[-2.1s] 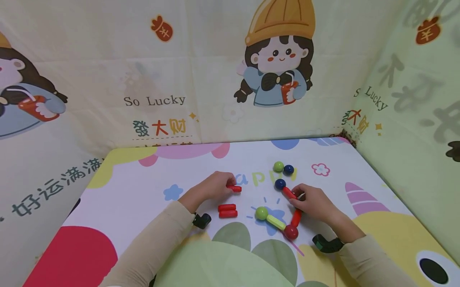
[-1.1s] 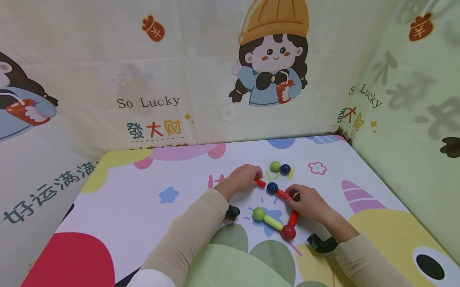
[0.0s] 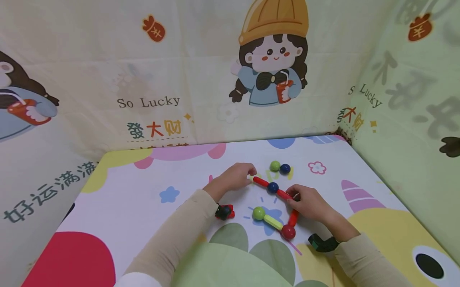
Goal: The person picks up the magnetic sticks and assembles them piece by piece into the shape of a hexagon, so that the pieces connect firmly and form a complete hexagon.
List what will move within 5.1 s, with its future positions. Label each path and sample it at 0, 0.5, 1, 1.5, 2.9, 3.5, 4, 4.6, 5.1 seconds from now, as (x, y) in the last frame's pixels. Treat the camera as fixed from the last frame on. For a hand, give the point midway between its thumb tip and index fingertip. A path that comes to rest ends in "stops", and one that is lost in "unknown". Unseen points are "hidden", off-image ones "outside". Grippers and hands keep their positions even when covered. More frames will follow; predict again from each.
red magnetic stick: (261, 182) (262, 182) (265, 182) (271, 181) stops
green magnetic ball: (275, 166) (275, 166) (275, 166) (275, 166) (266, 168) (263, 172) stops
left hand: (254, 180) (261, 205) (262, 215) (264, 189) (268, 166) (266, 172) (264, 173) (259, 191) (260, 207)

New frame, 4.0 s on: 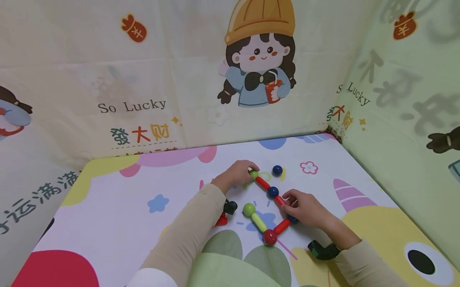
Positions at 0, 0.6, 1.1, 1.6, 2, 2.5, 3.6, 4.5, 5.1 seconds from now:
magnetic stick and ball assembly: (282, 226) (282, 227) (281, 227) (279, 232) (279, 233) (276, 236) hidden (276, 237) (276, 237)
red magnetic stick: (219, 214) (219, 214) hidden hidden hidden hidden (218, 212) (239, 178) (250, 172)
left hand: (256, 175) (251, 195) (252, 211) (252, 212) (252, 212) (240, 208) (218, 213) (239, 181) (252, 176)
right hand: (282, 207) (282, 207) (282, 207) (284, 207) (276, 198) (276, 203) unknown

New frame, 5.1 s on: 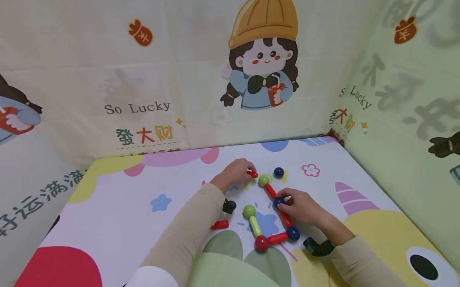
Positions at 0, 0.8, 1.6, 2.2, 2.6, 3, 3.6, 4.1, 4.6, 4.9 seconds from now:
dark blue magnetic ball: (279, 172) (279, 172) (279, 172) (279, 172) (279, 172) (279, 172) (278, 172) (278, 173) (268, 168) (256, 164)
left hand: (254, 178) (255, 175) (251, 179) (251, 213) (254, 220) (255, 224) stops
right hand: (278, 204) (278, 205) (277, 204) (278, 205) (278, 207) (280, 213) (282, 173) (280, 172) (268, 167) (255, 163)

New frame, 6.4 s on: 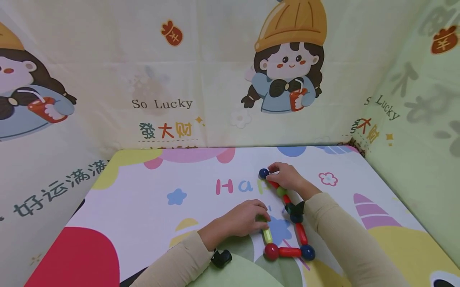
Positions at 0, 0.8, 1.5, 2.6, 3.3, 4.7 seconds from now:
red magnetic stick: (287, 200) (290, 206) (293, 210) stops
red magnetic stick: hidden hidden hidden (237, 213) (242, 207) (253, 206)
left hand: (269, 229) (268, 229) (256, 223) (236, 214) (245, 211) (261, 215)
right hand: (268, 174) (281, 194) (284, 198) stops

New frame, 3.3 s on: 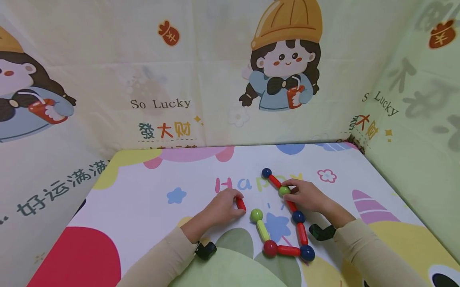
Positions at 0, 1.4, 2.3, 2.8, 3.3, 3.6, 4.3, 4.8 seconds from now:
magnetic stick and ball assembly: (288, 251) (289, 251) (263, 243) (261, 242) stops
red magnetic stick: (241, 204) (252, 202) (239, 192) (244, 190) (246, 191) (247, 192) stops
dark blue magnetic ball: (267, 173) (267, 173) (276, 171) (268, 175) (261, 184) (260, 187) stops
left hand: (244, 208) (259, 211) (243, 200) stops

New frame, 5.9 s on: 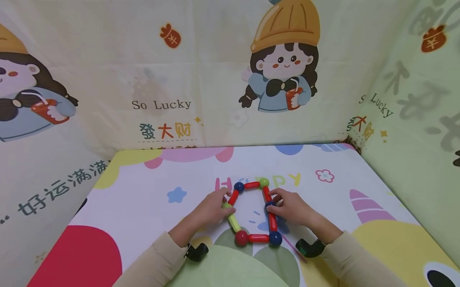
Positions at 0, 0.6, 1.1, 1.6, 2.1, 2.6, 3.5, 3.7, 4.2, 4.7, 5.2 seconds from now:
magnetic stick and ball assembly: (259, 238) (258, 239) (257, 236) (258, 236) (258, 235) (261, 233) (272, 229) (272, 229) (272, 228) (273, 229) (276, 229)
red magnetic stick: (267, 195) (266, 194) (267, 195) (268, 195) (267, 194) (269, 192) (282, 190) stops
red magnetic stick: (252, 185) (249, 187) (247, 186) (248, 185) (248, 184) (248, 183) (262, 180) stops
red magnetic stick: (234, 197) (233, 196) (230, 198) (231, 196) (232, 194) (233, 195) (248, 190) stops
green magnetic ball: (264, 183) (261, 184) (260, 185) (262, 185) (261, 184) (261, 183) (275, 180) stops
dark blue magnetic ball: (239, 187) (237, 188) (235, 186) (235, 185) (235, 184) (236, 184) (249, 180) stops
left hand: (234, 207) (237, 212) (232, 204) (227, 209) (229, 208) (232, 208) (248, 203) (249, 203) (252, 205) (260, 233) (264, 234)
right hand: (268, 205) (268, 209) (273, 206) (274, 206) (274, 204) (277, 203) (290, 199) (290, 199) (290, 201) (284, 224) (288, 228)

